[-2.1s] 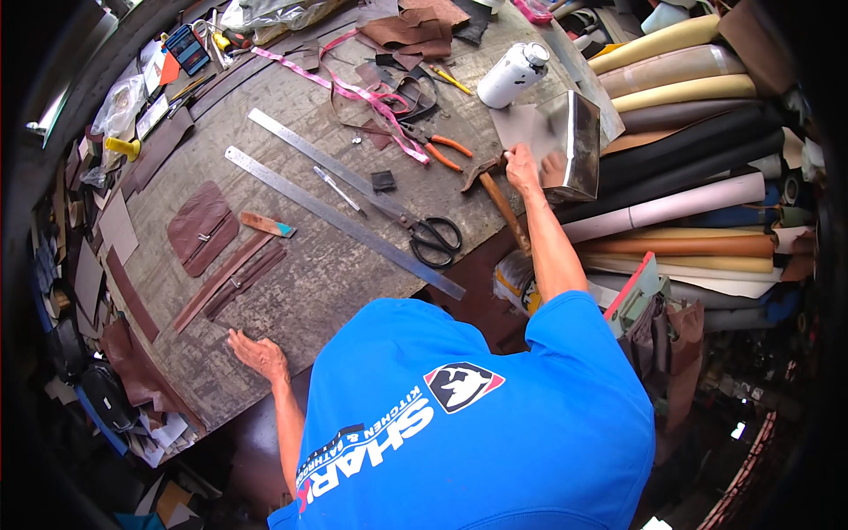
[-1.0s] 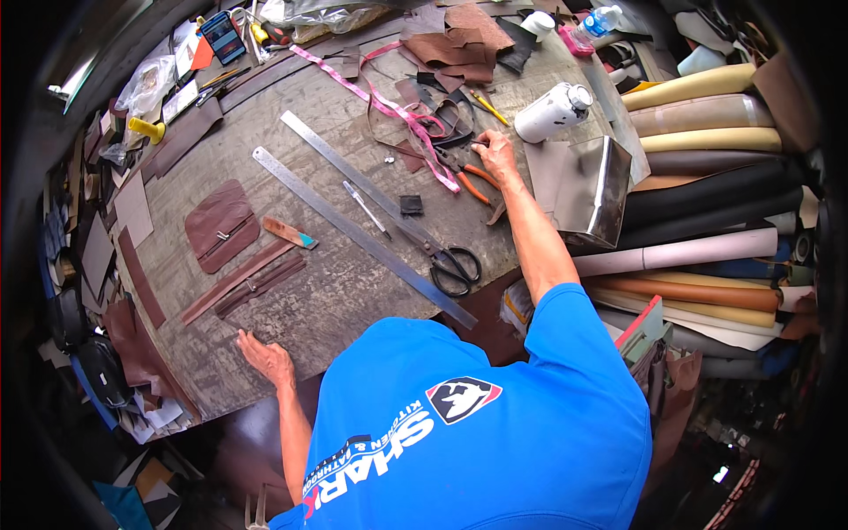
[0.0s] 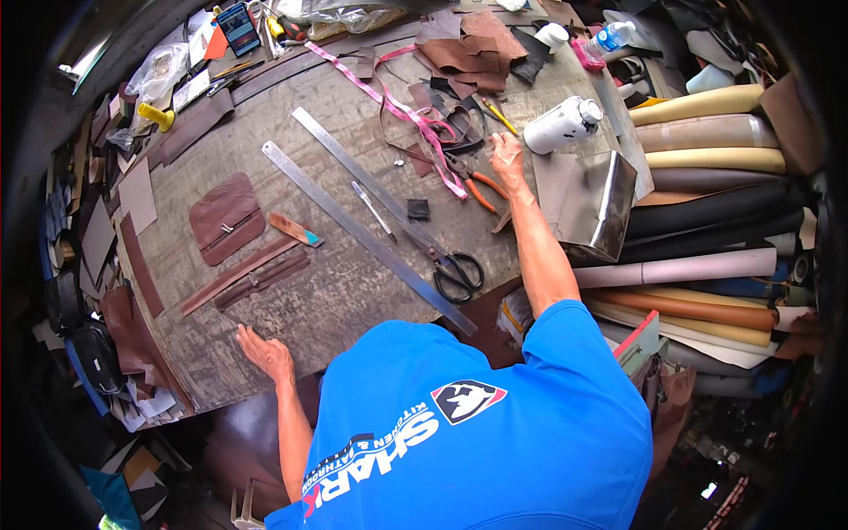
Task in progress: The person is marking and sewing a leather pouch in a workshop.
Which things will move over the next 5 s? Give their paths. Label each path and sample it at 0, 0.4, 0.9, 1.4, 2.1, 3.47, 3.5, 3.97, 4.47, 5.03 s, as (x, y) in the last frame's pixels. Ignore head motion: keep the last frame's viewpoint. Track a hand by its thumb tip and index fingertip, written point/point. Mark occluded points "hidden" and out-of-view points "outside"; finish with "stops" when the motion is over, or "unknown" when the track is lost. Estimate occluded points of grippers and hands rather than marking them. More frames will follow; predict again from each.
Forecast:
small thin stick: (495, 148) (480, 149) (431, 262) (366, 303) hidden hidden hidden hidden hidden hidden
right hand: (493, 133)/(491, 138) (482, 151)/(477, 149) (439, 258)/(430, 252) (368, 301)/(360, 300) (262, 377)/(267, 378) (288, 522)/(292, 521) (291, 521)/(296, 520) (322, 516)/(321, 513) outside outside

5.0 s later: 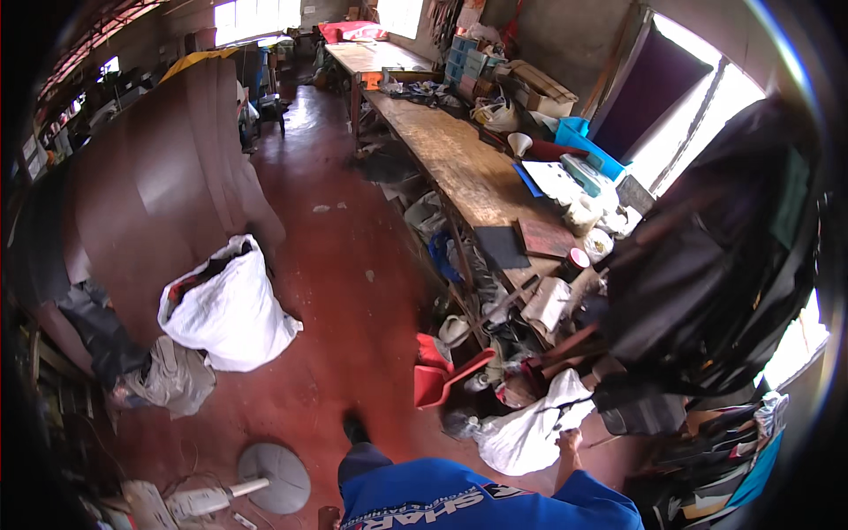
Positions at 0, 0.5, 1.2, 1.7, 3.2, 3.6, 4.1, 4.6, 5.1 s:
left hand: (346, 501)/(347, 505) (291, 372)/(293, 376) (301, 301)/(301, 308) (314, 202)/(317, 205) (358, 446)/(351, 447) (411, 528)/(400, 529) outside unknown
right hand: (574, 427)/(577, 426) (544, 409)/(540, 414) (357, 221)/(360, 228) (308, 192)/(304, 196) (346, 407)/(344, 447) (372, 509)/outside outside outside unknown

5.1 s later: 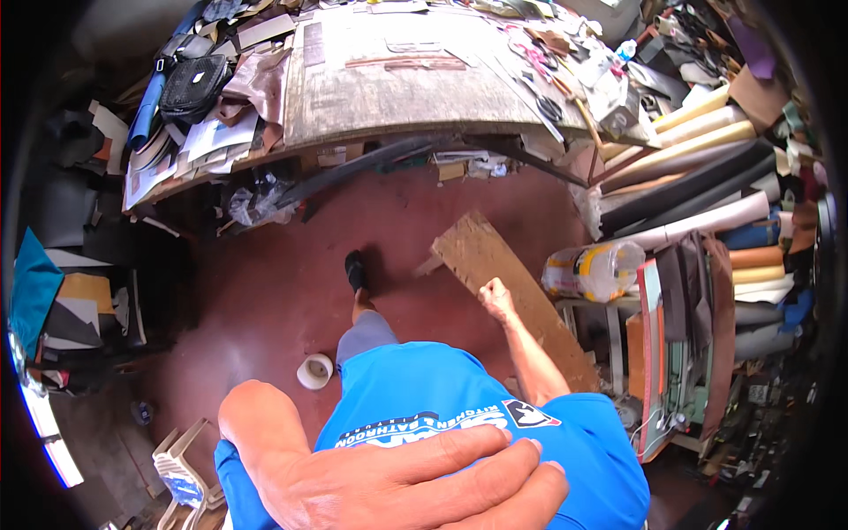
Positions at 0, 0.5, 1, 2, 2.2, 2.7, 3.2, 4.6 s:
wooden-handled knife with teal end: hidden (458, 59) (458, 59) (458, 59) (458, 59) (455, 64) (461, 68) (486, 85)
left hand: (539, 522)/(520, 520) outside (391, 93)/(387, 78) (371, 116)/(348, 101) (370, 115)/(347, 101) (379, 103)/(365, 83) (397, 102)/(390, 84) (344, 83)/(343, 82)
right hand: (482, 292)/(486, 297) (467, 256)/(469, 267) (483, 114)/(491, 111) (475, 112)/(493, 97) (476, 110)/(491, 98) (461, 76)/(464, 69) (467, 77)/(470, 68) (474, 80)/(474, 80)

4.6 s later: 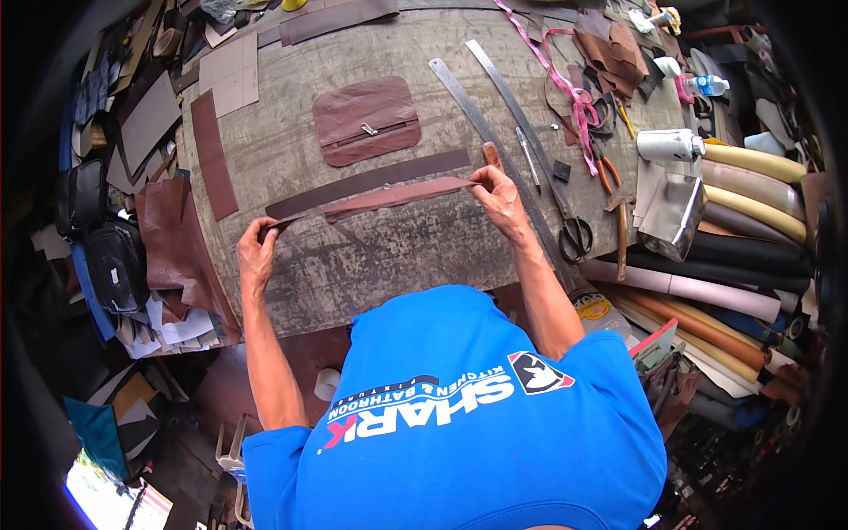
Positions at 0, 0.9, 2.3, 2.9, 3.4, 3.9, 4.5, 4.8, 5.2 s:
long reddish-brown leather strip: (378, 200) (368, 232) stops
long dark brown strip: (371, 179) (371, 179) (371, 179) (371, 179) (371, 179) (373, 176) (365, 192) (366, 212) (284, 230)
left hand: (276, 230)/(274, 226) (277, 251)/(275, 252) (276, 249)/(270, 248) (278, 252)/(271, 252) (270, 252)/(258, 247) (289, 217)/(283, 199) (269, 220)/(271, 213) (276, 232)/(271, 225) (284, 228)/(276, 211)
right hand: (474, 187)/(475, 181) (462, 204)/(466, 202) (459, 204)/(466, 201) (462, 207)/(470, 205) (470, 196)/(474, 193) (471, 160)/(462, 142) (464, 180)/(466, 175) (453, 197)/(462, 187) (471, 179)/(473, 167)

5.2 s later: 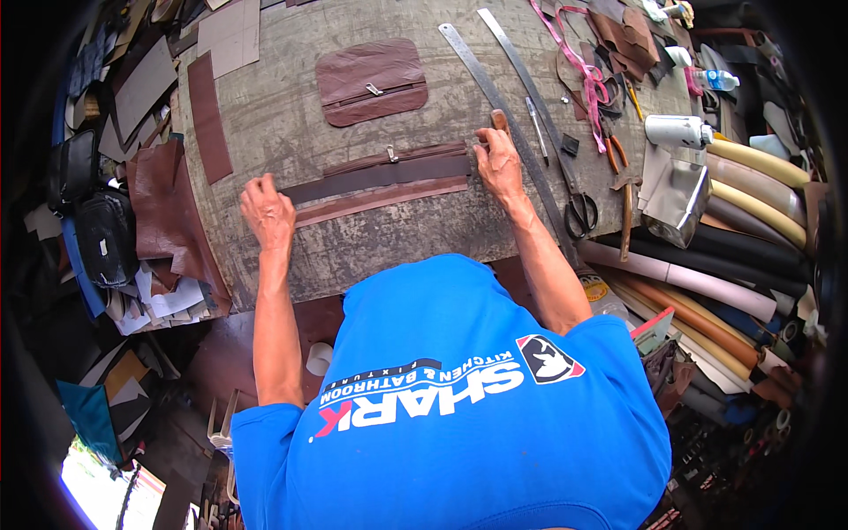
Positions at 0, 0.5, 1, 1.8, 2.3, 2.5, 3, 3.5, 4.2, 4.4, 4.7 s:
long dark brown strip: (368, 179) (368, 179) (368, 179) (368, 179) (368, 179) (368, 179) (335, 186) (332, 186) (321, 188) (311, 191) (318, 191)
narrow leather zipper panel: (394, 158) (397, 156) (398, 170) (388, 175) (391, 174) (390, 172) (431, 173) (430, 172) (404, 170) (397, 172) (416, 176)
left hand: (281, 193)/(272, 175) (346, 172)/(346, 158) (345, 172)/(340, 169) (438, 169)/(439, 153) (438, 167)/(437, 158) (437, 168)/(437, 159) (443, 163)/(434, 159) (448, 162)/(441, 157) (427, 152)/(422, 146) (418, 152)/(414, 148) (431, 166)/(429, 158)
right hand: (477, 148)/(480, 136) (464, 145)/(461, 136) (465, 163)/(474, 152) (454, 164)/(472, 153) (456, 166)/(466, 151) (456, 165)/(466, 151) (465, 166)/(462, 160) (467, 161)/(462, 162) (458, 184)/(463, 164) (463, 186)/(462, 178) (461, 206)/(461, 195)

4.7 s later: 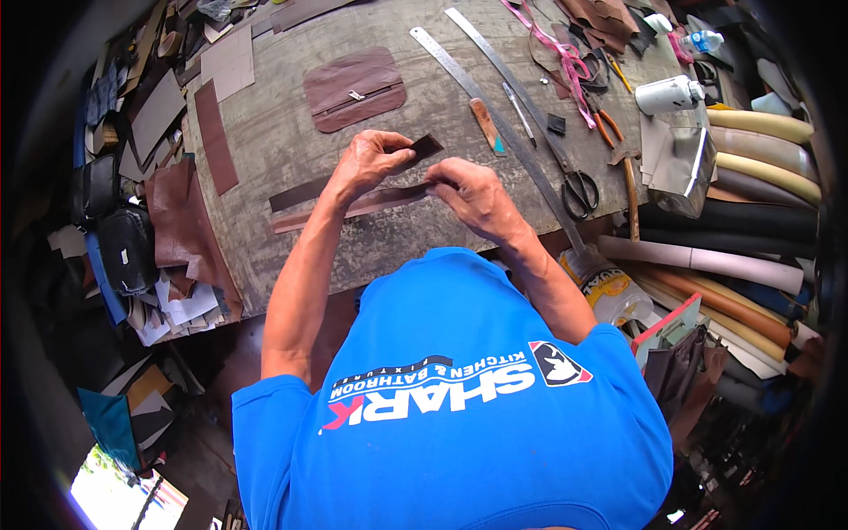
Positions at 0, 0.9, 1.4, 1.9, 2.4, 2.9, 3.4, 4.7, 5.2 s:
long reddish-brown leather strip: (367, 204) (424, 191) (427, 191) (432, 190) (433, 190) (344, 212) (436, 198) (349, 214) (369, 226)
long dark brown strip: (311, 191) (343, 189) (346, 190) (348, 190) (349, 190) (353, 189) (353, 190) (372, 184) (413, 178)
narrow leather zipper panel: (396, 166) (436, 180) (438, 179) (443, 178) (444, 178) (451, 179) (448, 187) (472, 164) (490, 236)
left hand: (411, 155)/(411, 151) (445, 169)/(452, 163) (448, 167)/(455, 161) (449, 169)/(456, 163) (451, 166)/(457, 162) (458, 166)/(462, 166) (454, 171)/(456, 173) (485, 167)/(488, 167) (495, 230)/(499, 228)
right hand: (439, 187)/(438, 177) (460, 159)/(466, 153) (465, 153)/(472, 145) (470, 151)/(480, 141) (472, 149)/(488, 132) (477, 147)/(491, 131) (481, 160)/(488, 139) (501, 153)/(497, 120) (518, 235)/(531, 202)

